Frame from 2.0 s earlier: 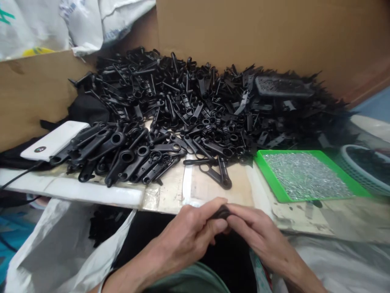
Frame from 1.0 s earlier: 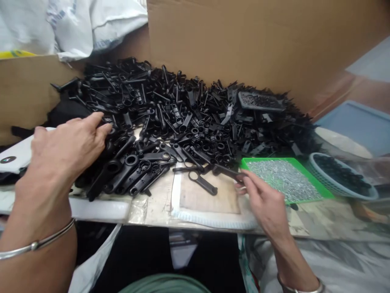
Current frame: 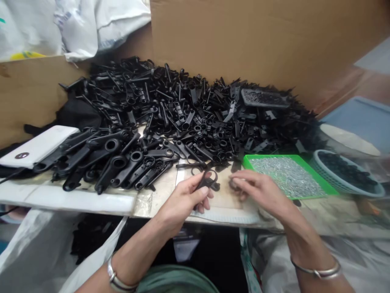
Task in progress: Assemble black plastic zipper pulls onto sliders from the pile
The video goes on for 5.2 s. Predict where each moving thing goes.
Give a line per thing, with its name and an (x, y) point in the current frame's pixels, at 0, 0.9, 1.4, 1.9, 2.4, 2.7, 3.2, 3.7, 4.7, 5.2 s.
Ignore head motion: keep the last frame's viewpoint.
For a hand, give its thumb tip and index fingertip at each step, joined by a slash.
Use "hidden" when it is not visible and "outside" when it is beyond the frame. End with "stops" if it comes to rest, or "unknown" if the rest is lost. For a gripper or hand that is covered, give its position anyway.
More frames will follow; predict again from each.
black plastic ring-ended pull: (205, 182) (202, 192) (199, 197) (191, 189) hidden hidden hidden hidden hidden hidden
black plastic ring-ended pull: (198, 173) (198, 173) (198, 173) (198, 173) (198, 173) (203, 179) (204, 181) (195, 193) (192, 197) (191, 198)
small round black plastic insert: (234, 183) (208, 185) (210, 191) (199, 186) hidden hidden hidden hidden hidden hidden
small round black plastic insert: hidden hidden hidden hidden hidden hidden hidden (235, 168) (221, 187) (198, 187)
left hand: (214, 189)/(216, 177) (215, 207)/(220, 174) (211, 204)/(220, 195) (194, 197)/(205, 192) (132, 153)/(142, 136) (136, 143)/(143, 129) (160, 173)/(164, 161) (202, 184)/(202, 182) (203, 202)/(204, 183) (207, 206)/(212, 179)
right hand: (234, 176)/(228, 180) (214, 188)/(209, 180) unknown

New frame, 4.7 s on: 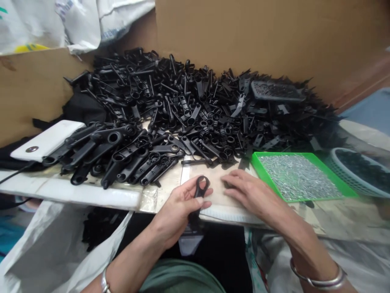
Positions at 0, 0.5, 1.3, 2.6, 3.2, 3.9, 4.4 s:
black plastic ring-ended pull: (199, 195) (198, 196) (205, 202) hidden hidden hidden hidden
black plastic ring-ended pull: (195, 163) (195, 163) (195, 163) (213, 192) (204, 196) (196, 206) (195, 206)
small round black plastic insert: (228, 185) (205, 184) (212, 199) hidden hidden hidden hidden
small round black plastic insert: hidden hidden hidden hidden (242, 156) (226, 188) (207, 190)
left hand: (210, 201)/(210, 180) (215, 204)/(220, 177) (207, 207)/(215, 189) (187, 182)/(193, 168) (213, 197)/(219, 194) (206, 206)/(211, 191) (210, 210)/(216, 182)
right hand: (229, 185)/(222, 182) (208, 190)/(205, 181) (211, 197)/(209, 210) (232, 188)/(227, 190) (236, 160)/(233, 152) (227, 194)/(222, 191) (215, 196)/(208, 184)

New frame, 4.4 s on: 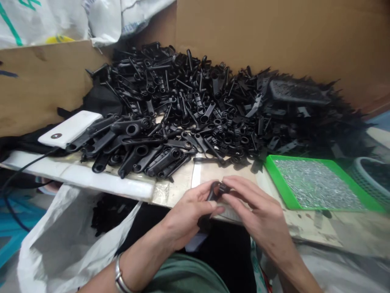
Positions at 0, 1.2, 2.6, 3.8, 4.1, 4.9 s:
black plastic ring-ended pull: (210, 202) (209, 195) (172, 174) stops
black plastic ring-ended pull: hidden hidden (229, 149) (215, 198) (216, 198) (218, 196)
small round black plastic insert: (223, 188) (213, 192) hidden hidden hidden hidden
small round black plastic insert: hidden hidden hidden (250, 150) (241, 184) (224, 186)
left hand: (227, 207)/(233, 181) (220, 199)/(226, 187) (160, 143)/(169, 129) (229, 199)/(233, 187) (227, 201)/(231, 184) (231, 209)/(236, 178)
right hand: (231, 194)/(224, 182) (224, 202)/(215, 187) (240, 160)/(235, 155) (252, 154)/(247, 149) (248, 182)/(237, 180) (228, 192)/(223, 181)

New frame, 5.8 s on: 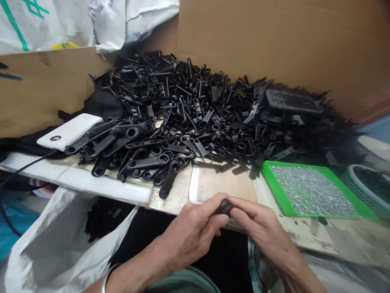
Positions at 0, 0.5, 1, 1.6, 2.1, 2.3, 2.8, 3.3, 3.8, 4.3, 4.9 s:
black plastic ring-ended pull: (221, 209) (198, 182) (187, 185) (173, 189) stops
black plastic ring-ended pull: (200, 148) (200, 148) (206, 147) (223, 197) (210, 169) (207, 169) (213, 181) (214, 181) (214, 187) (218, 194) hidden
small round black plastic insert: hidden hidden hidden hidden (247, 146) (248, 155) (225, 171) (223, 173) (224, 177) (222, 190) hidden
left hand: (224, 214)/(231, 197) (193, 191)/(201, 174) (188, 175)/(194, 164) (219, 196)/(222, 186) (204, 172)/(212, 164) (210, 177)/(212, 162) (221, 188)/(224, 170) (211, 193)/(225, 176) (222, 192)/(218, 170) (222, 196)/(233, 193) (158, 151)/(168, 139)
right hand: (226, 205)/(215, 196) (215, 165)/(210, 160) (219, 151)/(212, 149) (252, 166)/(245, 163) (247, 145)/(245, 141) (252, 160)/(251, 148) (232, 178)/(229, 165) (226, 183)/(223, 169) (232, 189)/(228, 174) (223, 191)/(212, 183) (211, 149)/(205, 148)

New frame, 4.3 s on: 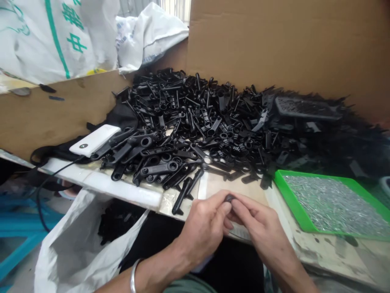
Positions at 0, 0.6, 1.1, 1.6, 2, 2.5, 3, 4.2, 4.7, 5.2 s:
small round black plastic insert: hidden hidden (239, 167) (266, 189) (277, 191) (277, 195) (278, 195) (260, 204) (258, 206) (266, 207)
left hand: (230, 205)/(241, 203) (169, 159)/(177, 148) (193, 182)/(197, 177) (213, 159)/(213, 166) (218, 152)/(219, 157) (214, 151)/(218, 154) (225, 155)/(227, 157) (264, 174)/(264, 164) (203, 149)/(203, 155) (216, 149)/(226, 151)
right hand: (231, 200)/(220, 191) (218, 157)/(213, 156) (241, 172)/(239, 170) (268, 194)/(262, 179) (277, 199)/(273, 184) (278, 202)/(274, 188) (282, 201)/(273, 186) (263, 211)/(258, 197) (262, 213)/(256, 198) (267, 216)/(264, 198)

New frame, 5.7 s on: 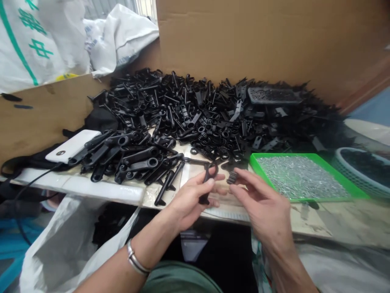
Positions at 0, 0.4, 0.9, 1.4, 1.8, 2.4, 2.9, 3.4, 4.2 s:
black plastic ring-ended pull: (208, 182) (208, 184) (206, 188) (207, 199) hidden hidden hidden hidden hidden
black plastic ring-ended pull: hidden hidden hidden hidden hidden (194, 157) (204, 180) (192, 183) (180, 187)
small round black plastic insert: (232, 177) (215, 174) (209, 184) (211, 196) hidden hidden hidden hidden hidden
left hand: (219, 180)/(222, 170) (219, 192)/(224, 167) (213, 198)/(214, 175) (207, 205)/(211, 178) (184, 192)/(188, 169) (176, 182)/(183, 170) (167, 172)/(178, 160) (158, 169)/(167, 160) (187, 188)/(185, 170)
right hand: (231, 184)/(233, 170) (219, 179)/(215, 167) (215, 192)/(208, 180) (210, 195)/(200, 187) (190, 181)/(183, 178) (201, 158)/(195, 156) (202, 179)/(205, 190) (191, 180)/(196, 195) unknown

